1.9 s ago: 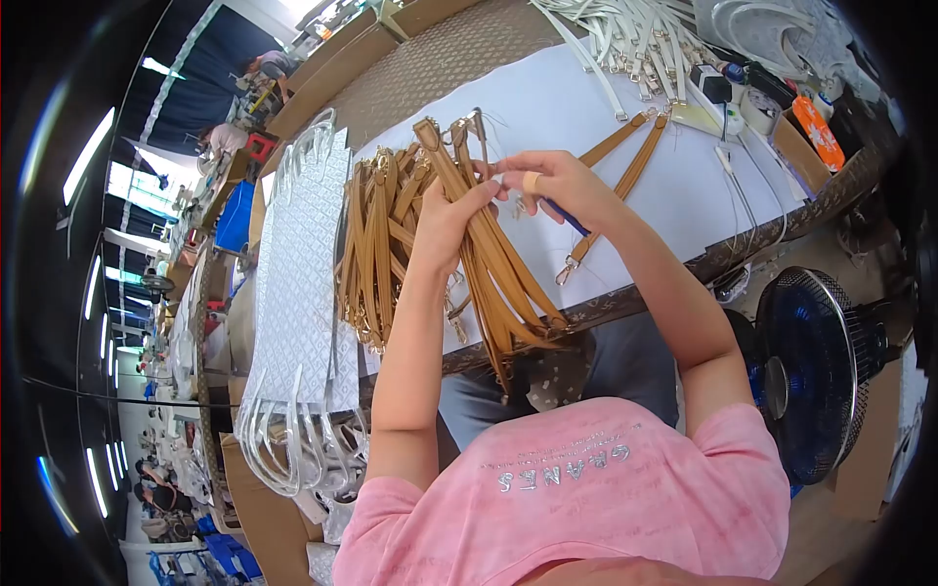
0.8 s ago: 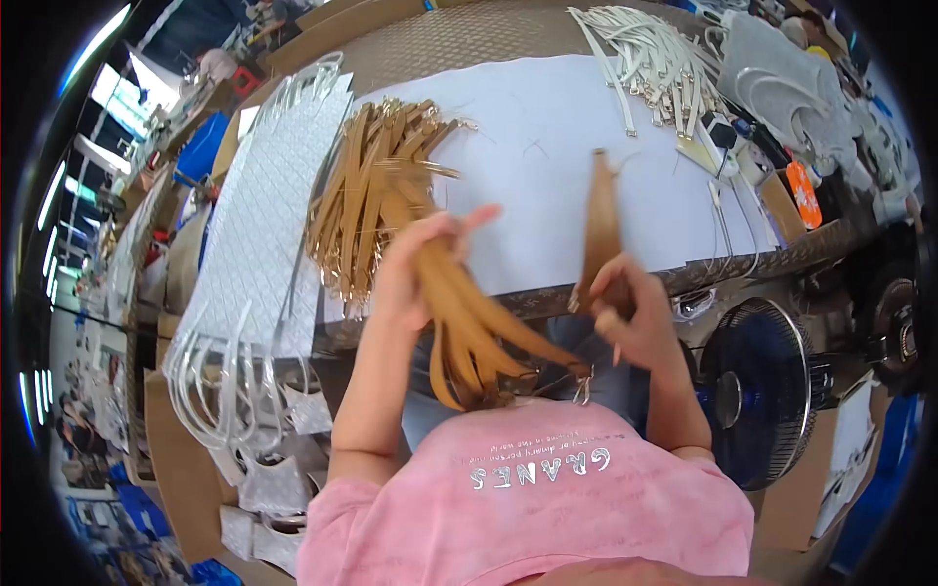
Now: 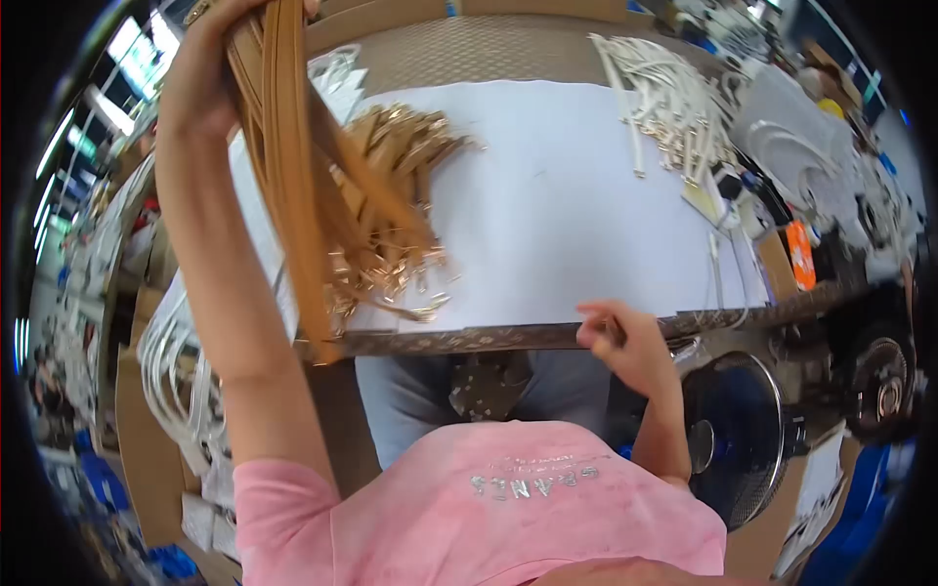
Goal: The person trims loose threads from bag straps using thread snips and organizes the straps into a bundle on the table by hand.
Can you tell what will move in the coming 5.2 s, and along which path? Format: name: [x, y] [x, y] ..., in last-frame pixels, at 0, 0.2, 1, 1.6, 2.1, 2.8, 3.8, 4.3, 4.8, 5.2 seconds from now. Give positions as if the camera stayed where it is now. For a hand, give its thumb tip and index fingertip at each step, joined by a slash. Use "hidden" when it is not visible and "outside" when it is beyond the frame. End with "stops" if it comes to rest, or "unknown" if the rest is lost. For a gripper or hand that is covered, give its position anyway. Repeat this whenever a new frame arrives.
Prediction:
bundle of tan straps: [293, 154] [374, 145] [402, 182] [380, 194] stops
blue thread snips: [611, 331] [641, 209] hidden hidden hidden hidden hidden hidden hidden hidden
left hand: outside/[290, 2] [407, 44]/[391, 43] [456, 110]/[433, 88] [371, 68]/[388, 49] outside outside unknown
right hand: [592, 335]/[587, 303] [626, 210]/[630, 198] [685, 151]/[693, 150] [767, 213]/[767, 214] [767, 103]/[755, 96] unknown

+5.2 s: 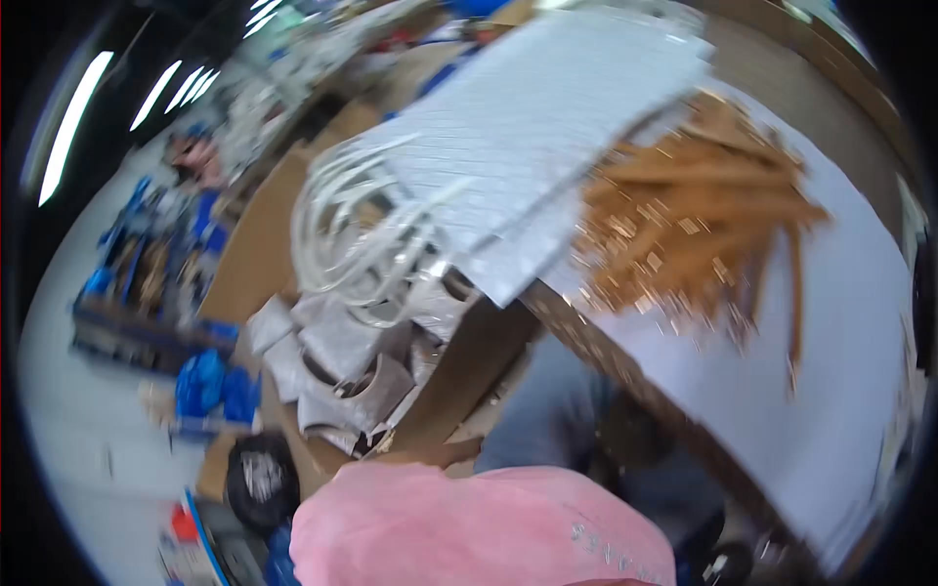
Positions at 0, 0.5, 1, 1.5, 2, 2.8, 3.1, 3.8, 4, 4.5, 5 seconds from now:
tan strap with gold clasps: hidden hidden hidden hidden hidden [718, 385] [711, 398] [677, 400] stops
left hand: [498, 435]/[495, 436] [533, 414]/[527, 411] [670, 381]/[681, 376] [784, 291]/[789, 288] outside [759, 316]/[781, 280] [758, 302]/[774, 290] [722, 298]/[748, 292] unknown
right hand: [715, 488]/[709, 485] [717, 470]/[719, 469] [693, 518]/[700, 513] [747, 494]/[744, 467] unknown

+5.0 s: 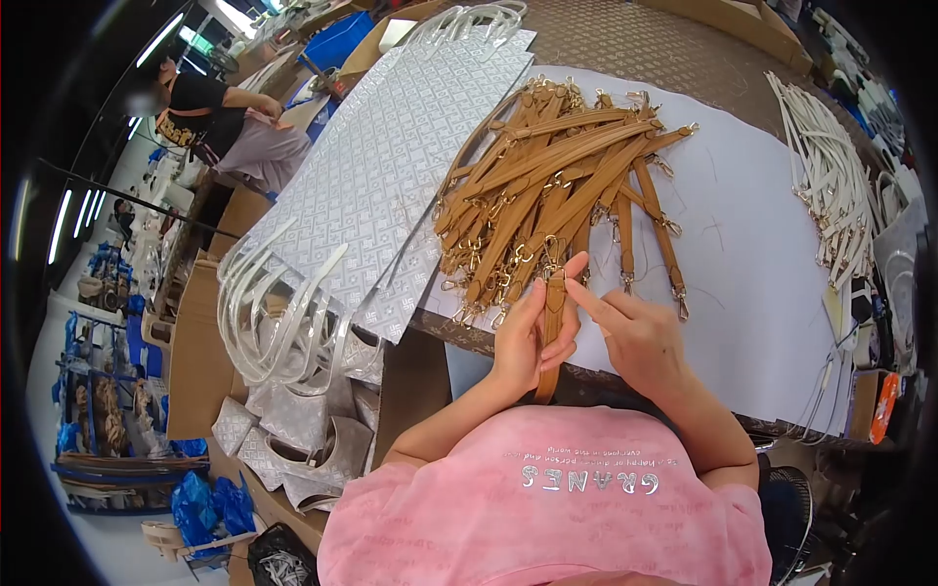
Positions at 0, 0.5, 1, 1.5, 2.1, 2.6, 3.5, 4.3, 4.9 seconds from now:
tan strap with gold clasps: [550, 372] [554, 373] [555, 372] [572, 344] [557, 374] [562, 367] [563, 373] stops
thin metal tool: hidden hidden [582, 304] hidden hidden hidden [620, 317] hidden hidden
left hand: [533, 277]/[581, 260] [535, 278]/[577, 260] [541, 284]/[579, 265] [571, 301]/[591, 299] [544, 287]/[581, 272] [547, 284]/[584, 263] [556, 294]/[597, 294] [560, 296]/[596, 282] [560, 299]/[597, 284]
right hand: [609, 316]/[576, 286] [600, 321]/[576, 282] [595, 313]/[582, 278] [730, 297]/[726, 275] [616, 330]/[585, 291] [612, 328]/[586, 290] [592, 306]/[603, 301] [636, 289]/[641, 290] [602, 324]/[608, 327]

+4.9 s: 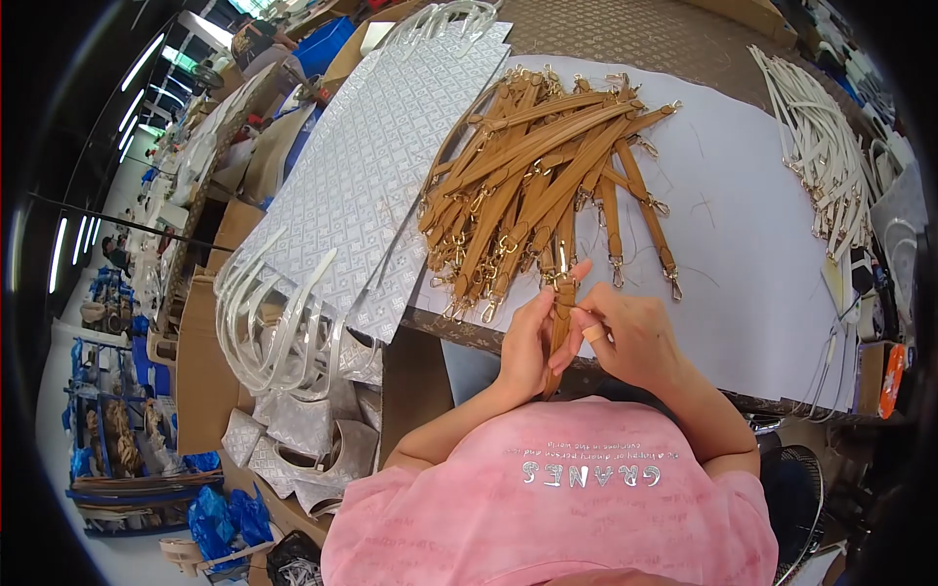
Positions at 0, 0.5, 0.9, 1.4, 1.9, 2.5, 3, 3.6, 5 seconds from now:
tan strap with gold clasps: [553, 369] [549, 372] [545, 371] [547, 374] [546, 376] [552, 328] [554, 325] [555, 325] [576, 324]
thin metal tool: hidden [616, 294] [608, 306] [597, 321] [604, 303] [635, 287] [639, 291] [624, 297] [648, 283]
left hand: [541, 288]/[581, 270] [553, 292]/[573, 264] [528, 279]/[552, 253] [531, 285]/[568, 262] [539, 285]/[561, 260] [578, 321]/[562, 265] [576, 319]/[544, 282] [580, 317]/[548, 286] [575, 313]/[586, 305]
right hand: [586, 310]/[593, 313] [577, 306]/[589, 304] [671, 296]/[668, 311] [581, 310]/[588, 312] [576, 314]/[580, 305] [599, 292]/[602, 288] [603, 293]/[609, 295] [584, 303]/[590, 296] [603, 292]/[594, 270]

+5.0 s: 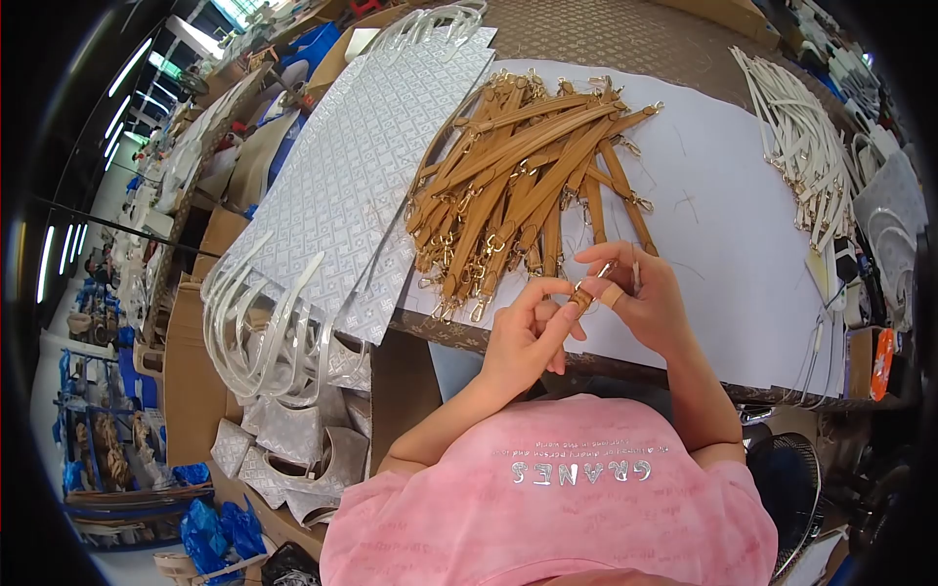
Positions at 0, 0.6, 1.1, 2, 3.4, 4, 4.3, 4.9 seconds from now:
tan strap with gold clasps: [567, 316] [551, 353] [557, 362] [514, 356] [552, 323] [547, 370] [553, 378] [491, 282]
thin metal tool: [636, 274] [639, 275] [643, 278] hidden [639, 298] [660, 302] [650, 299] [584, 318]
left hand: [566, 306]/[576, 298] [572, 311]/[573, 298] [565, 307]/[565, 297] [544, 352]/[535, 327] [577, 322]/[565, 298] [567, 291]/[580, 294] [575, 295]/[603, 313] [405, 184]/[452, 163]
right hand: [593, 284]/[583, 263] [603, 273]/[589, 264] [599, 273]/[589, 262] [594, 354]/[562, 340] [613, 289]/[630, 289] [628, 293]/[638, 272] [611, 289]/[615, 273] [567, 325]/[554, 337]

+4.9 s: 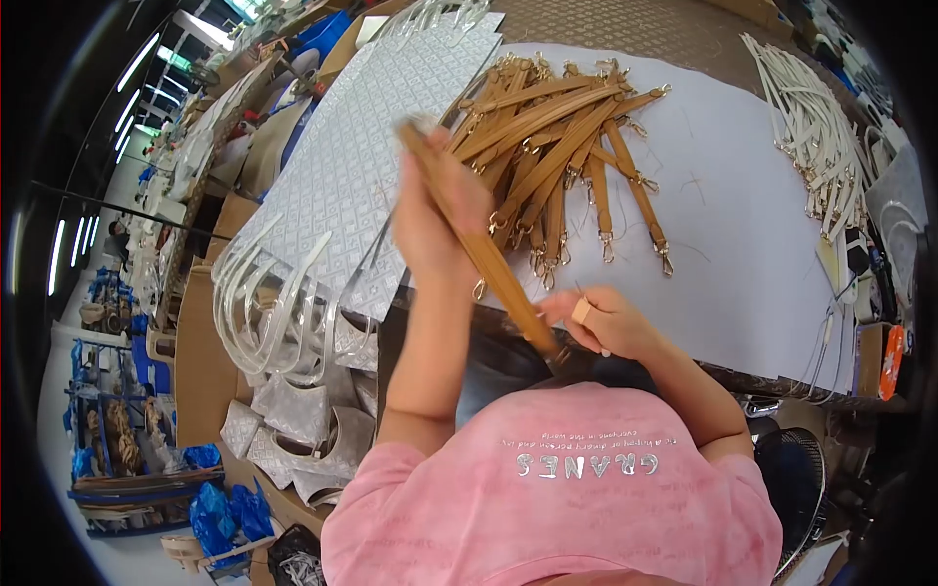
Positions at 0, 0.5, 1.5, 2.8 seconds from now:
tan strap with gold clasps: [484, 252] [439, 240] [391, 280] [464, 297]
thin metal tool: [583, 294] [624, 307] [628, 319] hidden
left hand: [400, 158]/[444, 137] [302, 178]/[317, 149] [510, 282]/[499, 253] [389, 240]/[406, 222]
right hand: [565, 300]/[553, 312] [594, 327]/[583, 338] [586, 311]/[591, 294] [603, 330]/[604, 320]

